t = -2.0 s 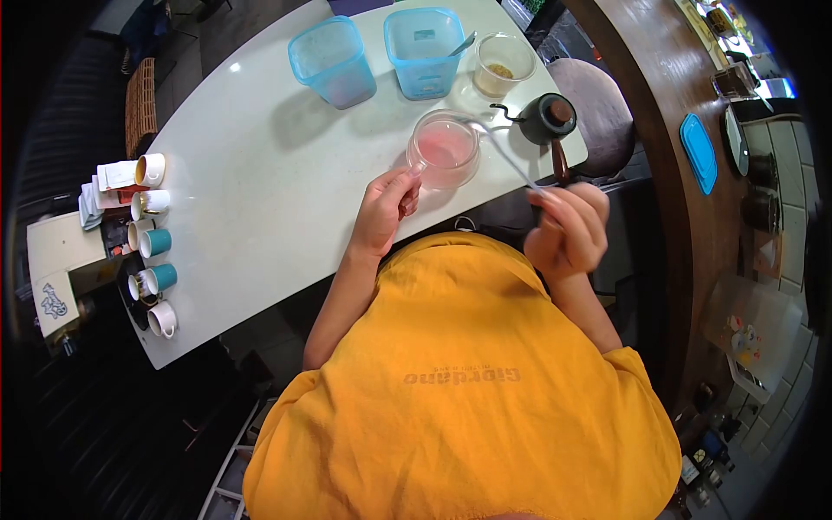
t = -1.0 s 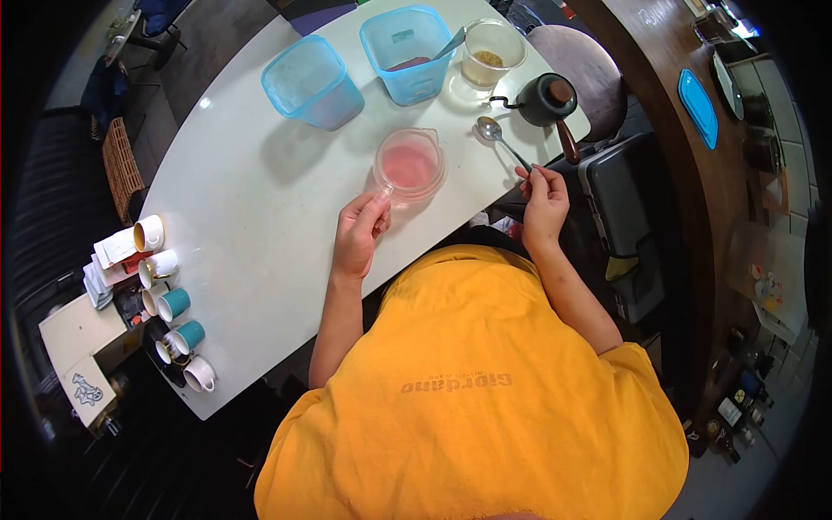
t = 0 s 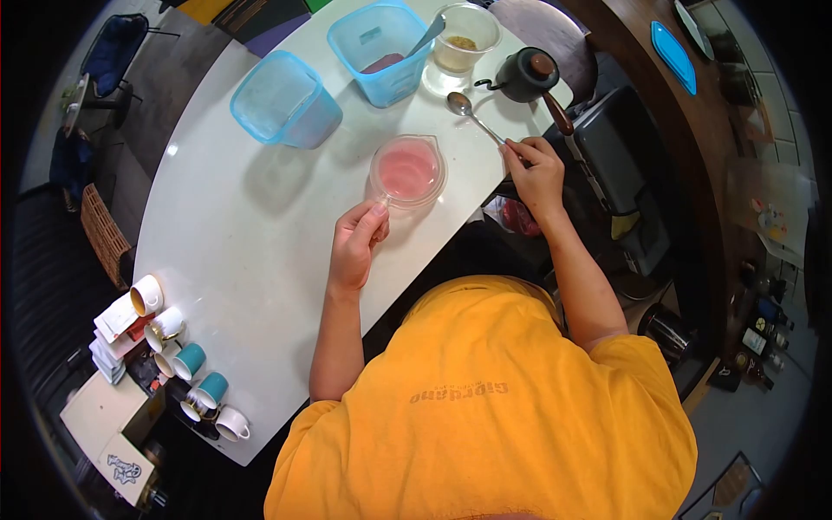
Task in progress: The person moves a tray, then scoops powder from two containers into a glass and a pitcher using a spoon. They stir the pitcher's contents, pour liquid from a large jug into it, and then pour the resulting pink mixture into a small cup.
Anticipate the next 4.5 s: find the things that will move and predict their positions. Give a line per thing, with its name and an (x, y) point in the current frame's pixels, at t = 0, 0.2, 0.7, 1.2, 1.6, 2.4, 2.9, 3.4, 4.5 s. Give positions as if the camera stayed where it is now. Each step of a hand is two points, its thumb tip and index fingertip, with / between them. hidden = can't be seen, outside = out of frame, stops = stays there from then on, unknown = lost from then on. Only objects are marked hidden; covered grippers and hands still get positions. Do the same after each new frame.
small glass pitcher with pink liquid: (407, 173) (428, 173) (582, 201) (651, 219) (636, 217) (631, 232) (632, 237) (634, 241) (641, 247)
large translucent jug with flower print: (770, 203) (770, 203) (770, 203) (764, 179) (770, 173) (723, 175) (713, 162) (712, 167) (717, 185)
left hand: (377, 203)/(374, 229) (396, 205)/(390, 232) (555, 231)/(544, 259) (631, 242)/(619, 261) (611, 238)/(599, 261) (598, 261)/(583, 290) (600, 262)/(587, 290) (605, 264)/(592, 292) (613, 267)/(598, 294)
right hand: (507, 146)/(511, 138) (509, 146)/(513, 139) (738, 228)/(744, 230) (802, 252)/(790, 228) unknown

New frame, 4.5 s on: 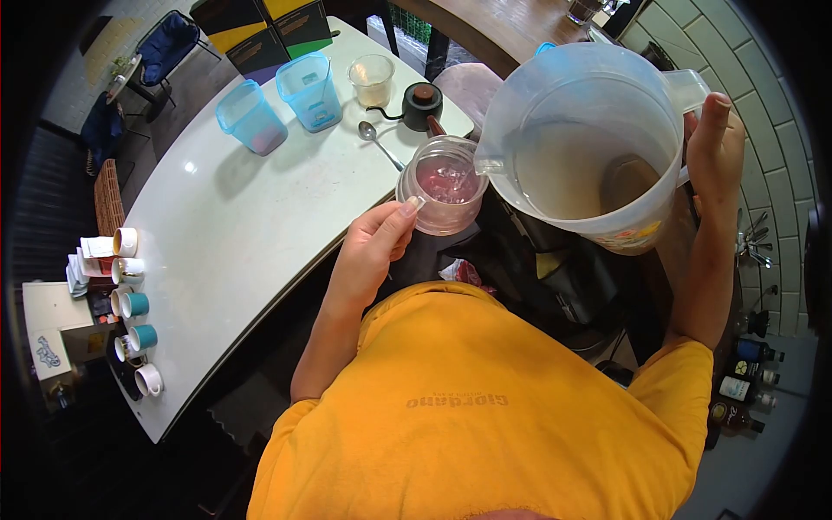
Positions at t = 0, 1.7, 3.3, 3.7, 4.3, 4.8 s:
small glass pitcher with pink liquid: (443, 185) hidden hidden (469, 177) (483, 178) (494, 179)
large translucent jug with flower print: (585, 146) (587, 148) (595, 146) (602, 151) (613, 161) (623, 170)
right hand: (716, 81)/(694, 130) (710, 87)/(694, 133) (714, 90)/(698, 136) (716, 99)/(702, 142) (724, 115)/(708, 153) (734, 129)/(715, 166)

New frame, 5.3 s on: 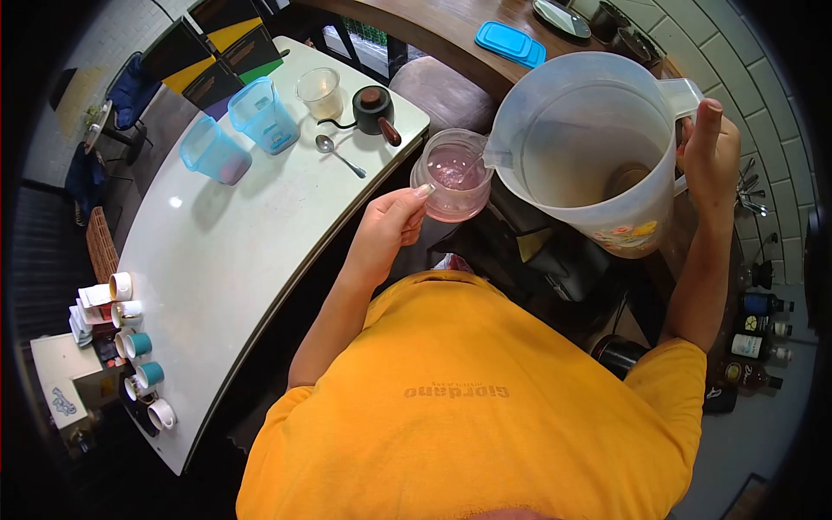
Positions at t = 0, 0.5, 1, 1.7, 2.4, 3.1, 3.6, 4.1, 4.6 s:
small glass pitcher with pink liquid: (451, 171) (468, 170) (471, 170) (475, 171) (358, 231) (269, 286) (195, 326) (181, 318) (178, 294)
large translucent jug with flower print: (589, 151) (631, 157) (687, 138) (687, 147) (687, 147) (687, 147) (687, 147) (687, 147) hidden
right hand: (708, 89)/(693, 134) (760, 143)/(709, 128) (782, 158)/(747, 158) (768, 182)/(738, 173) (755, 238)/(751, 231) (308, 258)/(296, 235) (208, 321)/(193, 299) (191, 312)/(177, 294) (188, 285)/(166, 274)

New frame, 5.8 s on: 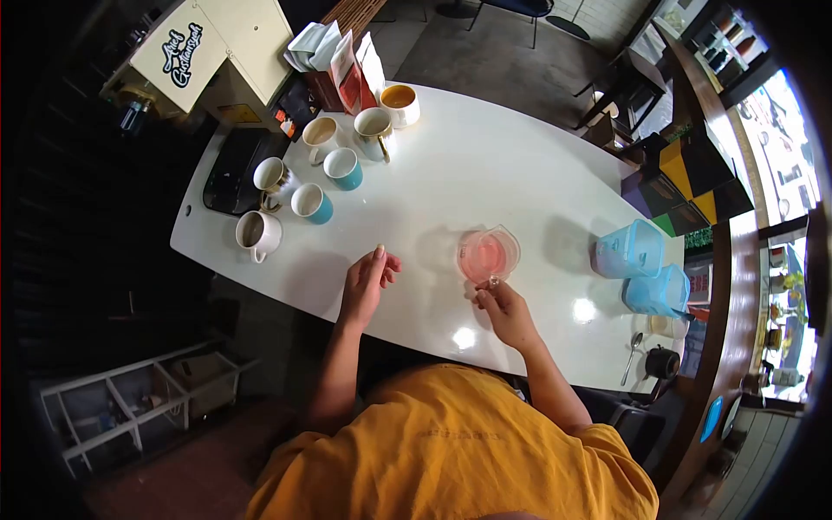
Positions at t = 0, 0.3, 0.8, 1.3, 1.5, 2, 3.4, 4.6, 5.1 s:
small glass pitcher with pink liquid: (486, 256) (496, 255) (499, 266) (447, 252) (454, 261) (447, 264) hidden (468, 248) (473, 240)
teal cup with white interior: (312, 204) (312, 204) (312, 204) (312, 204) (312, 204) (312, 204) (312, 204) (311, 246) (305, 266)
left hand: (381, 245)/(398, 265) (348, 244)/(367, 262) (325, 250)/(346, 268) (299, 271)/(322, 283) unknown
right hand: (479, 291)/(476, 288) (510, 286)/(508, 283) (531, 283)/(529, 291) (465, 270)/(476, 290) (469, 277)/(491, 303) (463, 277)/(487, 303) unknown

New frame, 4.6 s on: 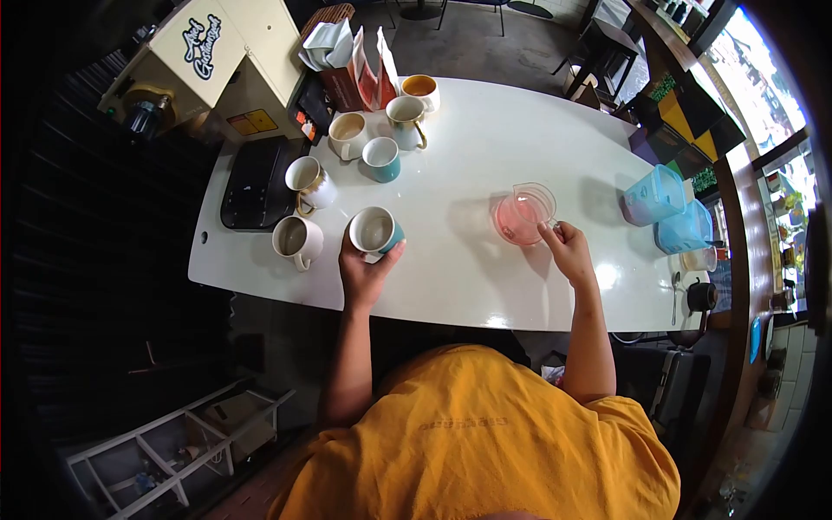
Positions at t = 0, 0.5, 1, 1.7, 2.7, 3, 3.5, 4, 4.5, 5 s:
small glass pitcher with pink liquid: (524, 214) (525, 207) (530, 202) (529, 201) (458, 178) (438, 182) (420, 191) stops
teal cup with white interior: (376, 233) (372, 256) (385, 256) (375, 262) (401, 254) (407, 251) (409, 247) (411, 247) stops
left hand: (401, 241)/(380, 218) (397, 266)/(375, 242) (408, 269)/(387, 241) (399, 275)/(377, 247) (422, 276)/(388, 224) (426, 273)/(397, 220) (429, 269)/(401, 218) (432, 264)/(400, 218) (432, 260)/(398, 213) (437, 258)/(404, 214)
right hand: (540, 221)/(561, 243) (550, 205)/(558, 221) (563, 192)/(570, 191) (556, 180)/(554, 174) (475, 134)/(457, 106) (435, 155)/(423, 126) (411, 173)/(392, 104) (409, 178)/(383, 108) (412, 177)/(384, 109) (414, 176)/(390, 110)

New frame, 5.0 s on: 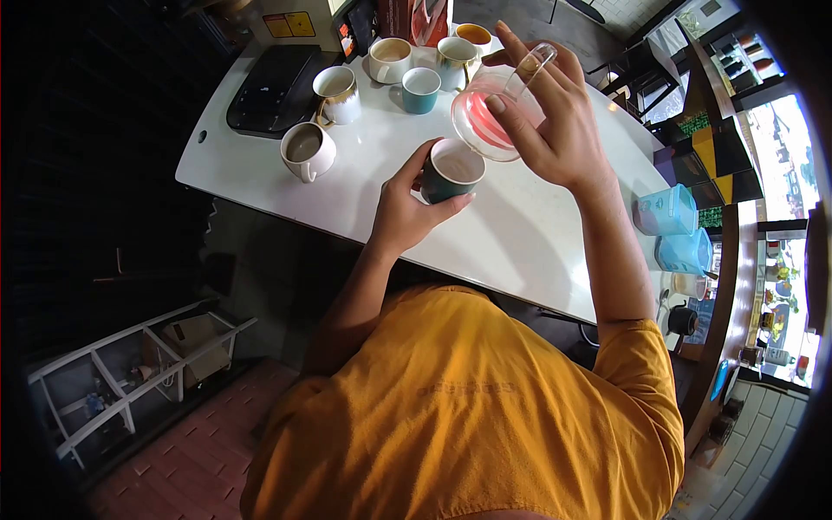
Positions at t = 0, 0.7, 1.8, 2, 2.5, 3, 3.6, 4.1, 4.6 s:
small glass pitcher with pink liquid: (498, 114) (509, 122) (521, 126) (521, 129) (524, 138) (526, 145) (527, 149) (517, 147) (508, 144)
teal cup with white interior: (454, 172) (461, 177) (470, 180) (471, 181) (472, 186) (474, 191) (475, 192) (468, 192) (464, 192)
left hand: (469, 195)/(444, 141) (477, 200)/(454, 147) (486, 207)/(463, 151) (486, 206)/(465, 152) (487, 209)/(466, 156) (489, 214)/(468, 161) (491, 219)/(467, 162) (483, 218)/(460, 162) (479, 218)/(454, 161)
right hand: (494, 95)/(493, 25) (502, 105)/(506, 31) (515, 113)/(523, 67) (516, 111)/(523, 39) (520, 120)/(526, 46) (521, 127)/(526, 53) (520, 128)/(524, 56) (509, 128)/(512, 56) (499, 124)/(501, 56)

